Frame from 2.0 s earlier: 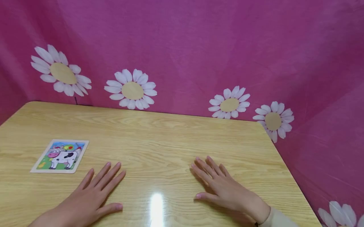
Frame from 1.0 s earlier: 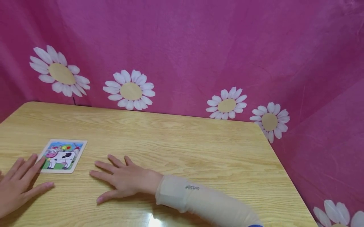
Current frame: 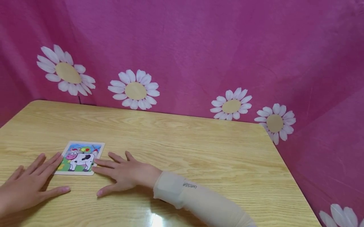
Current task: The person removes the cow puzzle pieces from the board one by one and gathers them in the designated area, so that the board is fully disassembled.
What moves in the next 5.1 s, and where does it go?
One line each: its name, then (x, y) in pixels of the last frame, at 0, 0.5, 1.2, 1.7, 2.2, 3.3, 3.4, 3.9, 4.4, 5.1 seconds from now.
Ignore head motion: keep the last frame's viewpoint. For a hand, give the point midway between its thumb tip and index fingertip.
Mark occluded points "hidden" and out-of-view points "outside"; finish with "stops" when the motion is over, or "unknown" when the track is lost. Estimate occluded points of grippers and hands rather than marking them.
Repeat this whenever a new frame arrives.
wooden cow puzzle board: (79, 158) (110, 164) (150, 174) (163, 176) stops
blue corner puzzle piece with cow's horns: (73, 148) (73, 148) (73, 148) (73, 148) (73, 148) (73, 148) (154, 165) (154, 165) (155, 165) (182, 152)
left hand: (73, 165) (103, 177) (141, 187) (153, 190) (167, 194) (173, 186) stops
right hand: (100, 178) (132, 185) (173, 196) (186, 197) (171, 164) (158, 158) (158, 157) (159, 159) (160, 159) (184, 147)

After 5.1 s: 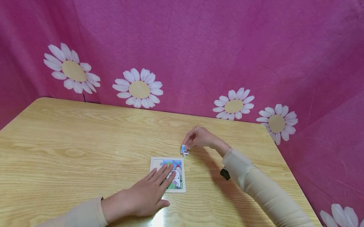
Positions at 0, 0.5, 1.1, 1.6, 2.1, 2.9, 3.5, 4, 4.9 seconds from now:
blue corner puzzle piece with cow's horns: (185, 150) (193, 149) stops
right hand: (187, 145) (194, 144) (195, 145) (189, 149) (173, 158) (169, 158) (169, 157) (169, 156) (172, 161)

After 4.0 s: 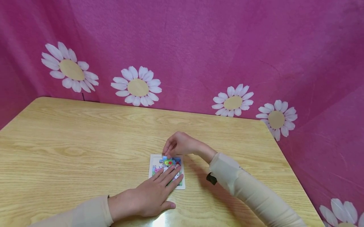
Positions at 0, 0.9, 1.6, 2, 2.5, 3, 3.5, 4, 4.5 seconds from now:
blue puzzle piece with yellow and red spots: (167, 161) (167, 162) (180, 158) (198, 153) (206, 148) (207, 149) (207, 148) hidden hidden
right hand: (168, 154) (171, 158) (184, 153) (200, 149) (209, 145) (209, 145) (209, 144) (192, 151) (181, 156)

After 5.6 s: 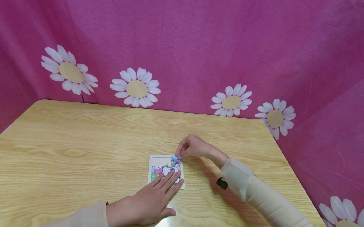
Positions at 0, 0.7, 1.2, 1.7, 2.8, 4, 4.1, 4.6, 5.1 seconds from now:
blue corner puzzle piece with windmill: (176, 161) (175, 161) (177, 158) (193, 154) (222, 149) hidden hidden (223, 149) (223, 149)
right hand: (180, 155) (180, 158) (182, 156) (196, 151) (223, 146) (201, 152) (194, 154) (166, 160) (162, 162)

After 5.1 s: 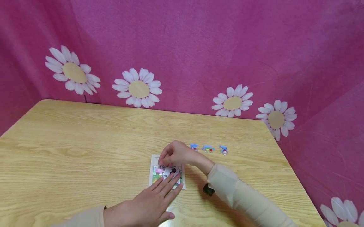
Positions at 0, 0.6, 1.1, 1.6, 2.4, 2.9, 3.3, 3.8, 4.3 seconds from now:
puzzle piece with pink cow snout: (159, 170) (159, 170) (159, 170) (168, 163) (196, 160) stops
right hand: (164, 161) (164, 163) (163, 167) (172, 160) (198, 157) (198, 157) (198, 157) (179, 160) (171, 160)

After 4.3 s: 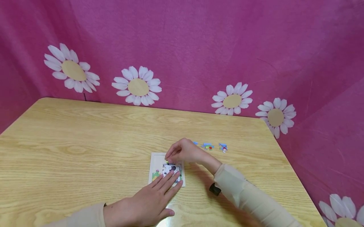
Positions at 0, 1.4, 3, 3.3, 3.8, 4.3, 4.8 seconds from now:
white puzzle piece with yellow tab: (167, 169) (168, 168) (209, 161) (210, 162) (210, 165) hidden hidden
right hand: (170, 158) (170, 160) (210, 153) (211, 153) (198, 157) (183, 161) (181, 161)

